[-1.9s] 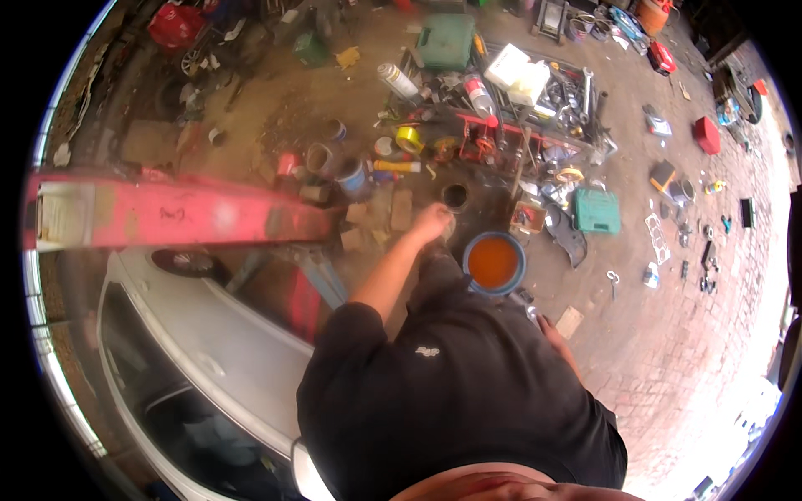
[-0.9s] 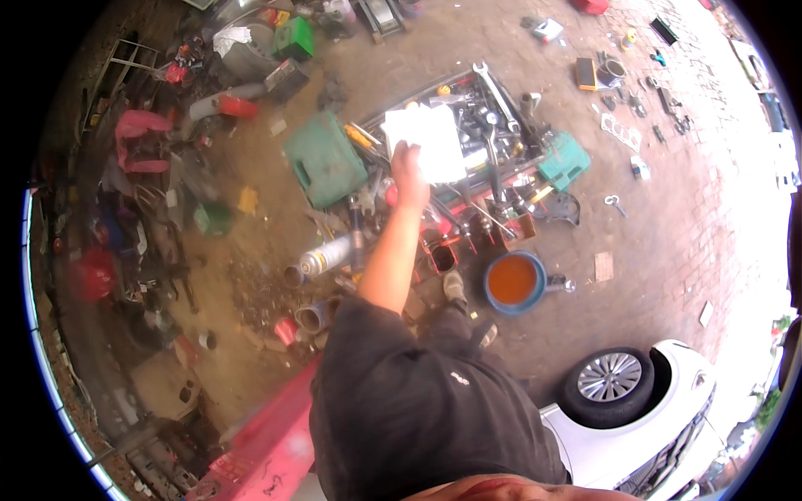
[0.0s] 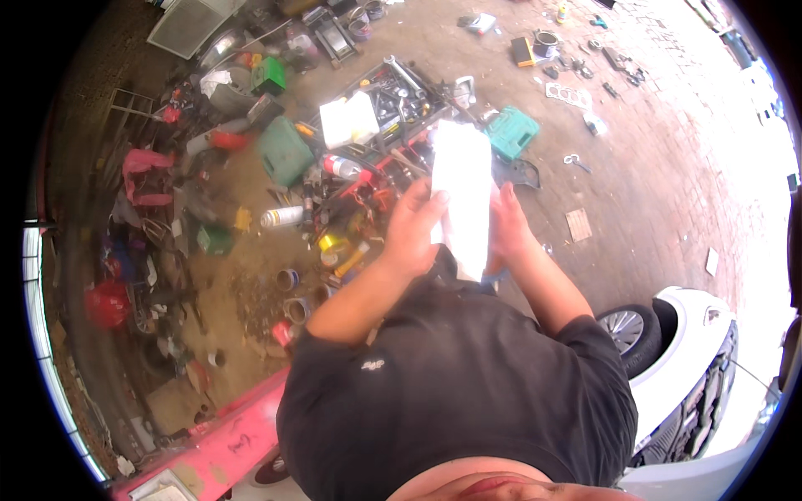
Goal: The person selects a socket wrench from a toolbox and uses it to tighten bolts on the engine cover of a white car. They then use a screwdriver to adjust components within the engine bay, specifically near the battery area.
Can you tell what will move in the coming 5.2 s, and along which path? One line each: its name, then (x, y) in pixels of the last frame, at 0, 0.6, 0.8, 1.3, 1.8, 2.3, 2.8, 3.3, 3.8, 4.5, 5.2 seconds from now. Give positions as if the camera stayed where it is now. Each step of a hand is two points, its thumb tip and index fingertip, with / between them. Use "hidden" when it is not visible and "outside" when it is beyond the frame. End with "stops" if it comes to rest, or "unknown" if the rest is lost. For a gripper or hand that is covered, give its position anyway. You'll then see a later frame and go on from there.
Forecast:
white paper towel: (461, 194) outside outside outside outside (544, 452) (542, 314) (499, 227) (416, 194) hidden hidden
left hand: (442, 194)/(453, 182) (404, 366)/(395, 349) (402, 363)/(394, 349) (406, 379)/(398, 369) (412, 368)/(411, 359) (441, 348)/(443, 343) (431, 324)/(434, 299) (439, 241)/(487, 235) (367, 198)/(425, 187) (285, 197)/(308, 190) (287, 292)/(304, 281)
right hand: (509, 189)/(460, 157) outside outside outside outside (631, 496)/outside (599, 312)/(574, 232) (530, 227)/(540, 180) (430, 219)/(422, 189) (143, 260)/(122, 263) (298, 496)/(257, 500)

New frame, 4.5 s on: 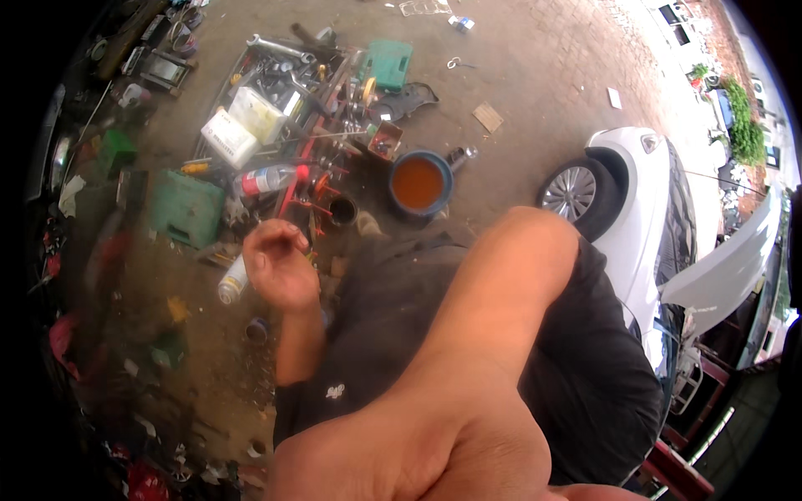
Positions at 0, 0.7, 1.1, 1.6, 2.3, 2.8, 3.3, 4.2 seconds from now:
white paper towel: hidden hidden hidden hidden (581, 407) (578, 455) (621, 389) (356, 187)
left hand: (255, 257)/(275, 229) (352, 359)/(356, 331) (458, 366)/(459, 346) (435, 376)/(436, 363) (358, 389)/(360, 375) (399, 350)/(399, 333) (422, 338)/(422, 323) (293, 348)/(297, 334)
right hand: outside (649, 449)/(631, 490) (684, 398)/(681, 425) (655, 407)/(662, 412) (544, 430)/(526, 459) (593, 439)/(559, 474) (665, 361)/(642, 387) (372, 172)/(373, 172)

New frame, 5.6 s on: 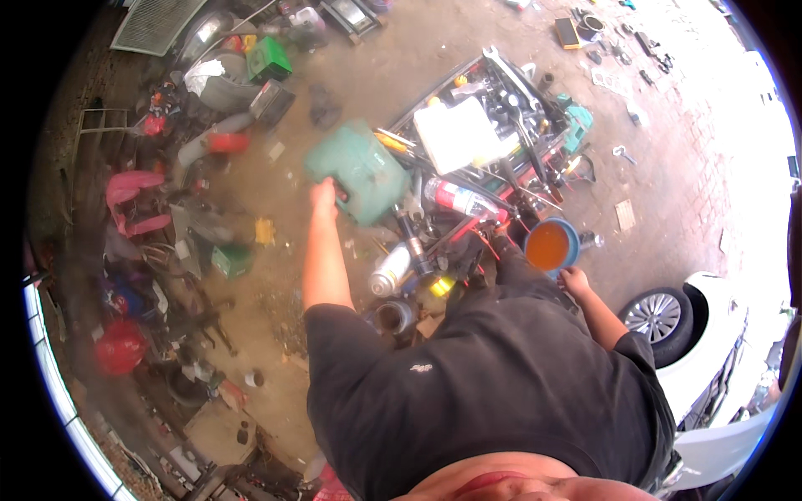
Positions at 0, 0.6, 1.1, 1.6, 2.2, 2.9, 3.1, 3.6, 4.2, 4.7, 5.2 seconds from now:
large green socket set case: (358, 172) (445, 150) (452, 161) (458, 145) (445, 146) (450, 133) stops
teal-handled socket screwdriver: hidden hidden hidden (447, 153) (447, 153) (460, 151) (458, 150) (483, 171) (513, 199) (515, 202) (518, 207)
left hand: (332, 178)/(337, 179) (436, 173)/(438, 170) (444, 187)/(463, 201) (389, 70)/(404, 74) (420, 103)/(416, 101) (438, 157)/(437, 153) (437, 160)/(436, 154) (487, 190)/(490, 184) (492, 191)/(488, 179) (418, 144)/(408, 152) (457, 175)/(448, 163)
right hand: (560, 270)/(558, 271) (522, 218)/(520, 209) (509, 169)/(502, 170) (499, 185)/(500, 178) (503, 189)/(502, 183) (484, 170)/(486, 158) (480, 166)/(482, 154) (492, 195)/(489, 176) (516, 213)/(519, 208) (518, 216)/(522, 212) (520, 219)/(523, 214)

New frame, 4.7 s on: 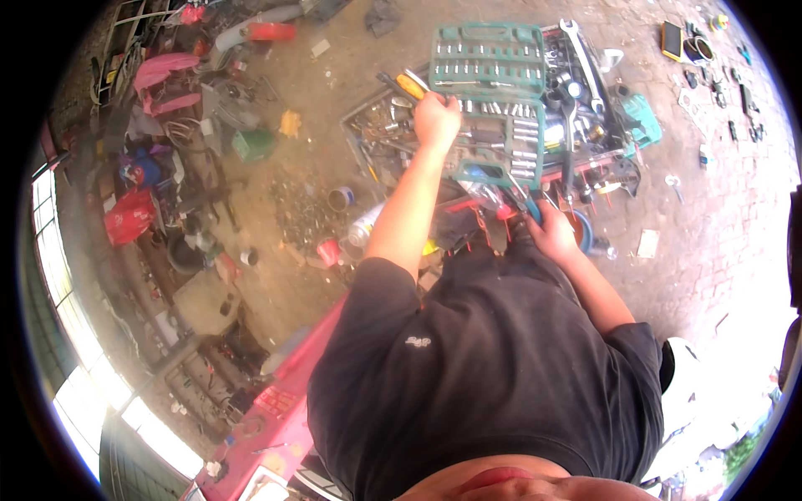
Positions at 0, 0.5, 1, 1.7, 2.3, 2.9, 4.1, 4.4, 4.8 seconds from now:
teal-handled socket screwdriver: (529, 203) (531, 208) (538, 216) (518, 253) (530, 296) (530, 327) (610, 380) (632, 365) (689, 337)
dark-handled ratchet wrench: (479, 130) (488, 141) (469, 178) (469, 261) (466, 319) (510, 325) (602, 408) (629, 392) (683, 378)
left hand: (454, 97)/(441, 101) (482, 147)/(479, 129) (471, 168)/(471, 157) (453, 230)/(457, 223) (483, 305)/(490, 294) (517, 318)/(518, 312) (592, 395)/(596, 382) (616, 380)/(618, 368) (669, 367)/(666, 355)
right hand: (526, 217)/(534, 214) (528, 220)/(535, 216) (530, 223)/(536, 227) (508, 254)/(502, 253) (541, 281)/(529, 267) (542, 314)/(532, 304) (620, 370)/(612, 370) (640, 355)/(632, 356) (684, 334)/(677, 338)

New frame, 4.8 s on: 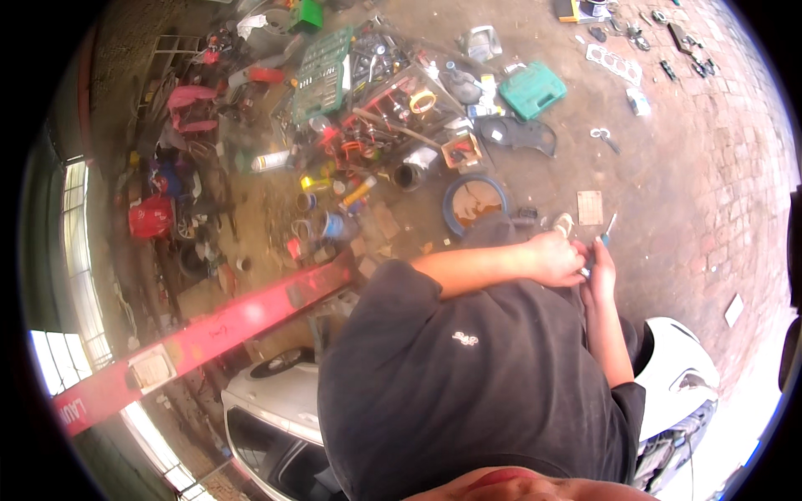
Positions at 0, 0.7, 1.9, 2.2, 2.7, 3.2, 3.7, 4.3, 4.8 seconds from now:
teal-handled socket screwdriver: (605, 238) (649, 177) (701, 195) (735, 271) (743, 340) (735, 383) (703, 418) (663, 446) (662, 444)
dark-handled ratchet wrench: (584, 271) (645, 204) (686, 241) hidden hidden hidden (711, 411) (664, 450) (661, 451)
small metal socket bit: hidden (429, 62) (703, 131) (753, 243) (759, 324) (740, 375) (708, 412) hidden hidden
left hand: (579, 281)/(567, 265) (436, 63)/(426, 66) (702, 119)/(698, 120) (759, 233)/(755, 232) (765, 323)/(763, 320) (742, 375)/(743, 372) (709, 413)/(710, 411) (691, 414)/(689, 412) (697, 418)/(695, 418)
right hand: (598, 239)/(589, 247) (649, 179)/(648, 184) (695, 203)/(699, 199) (729, 273)/(734, 268) (741, 340)/(741, 339) (735, 387)/(732, 384) (699, 429)/(702, 416) (662, 452)/(663, 444) (661, 450)/(662, 443)

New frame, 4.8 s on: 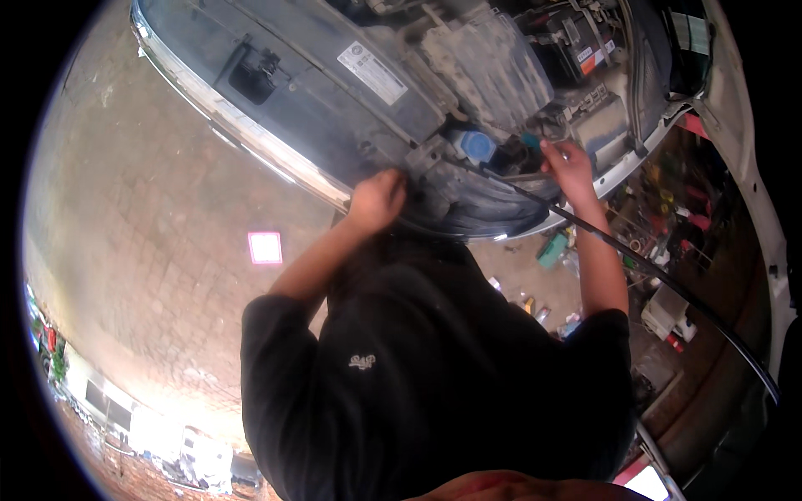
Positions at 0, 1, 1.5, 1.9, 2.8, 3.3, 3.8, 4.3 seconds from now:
teal-handled socket screwdriver: (528, 140) (526, 135) (528, 130) (522, 122) (528, 137) (528, 136) (528, 123) (529, 131)
dark-handled ratchet wrench: (563, 157) hidden hidden (548, 121) (557, 145) (555, 145) (564, 165) (563, 165)
left hand: (400, 184)/(401, 178) (405, 198)/(406, 187) (407, 202)/(409, 190) (510, 138)/(512, 112) (517, 143)/(520, 129) (518, 142)/(520, 127) (520, 135)/(517, 119) (524, 143)/(525, 127)
right hand: (541, 141)/(541, 150) (546, 147)/(542, 130) (543, 143)/(543, 129) (535, 136)/(535, 110) (559, 143)/(548, 137) (556, 144)/(551, 138) (529, 134)/(533, 139) (554, 134)/(545, 128)

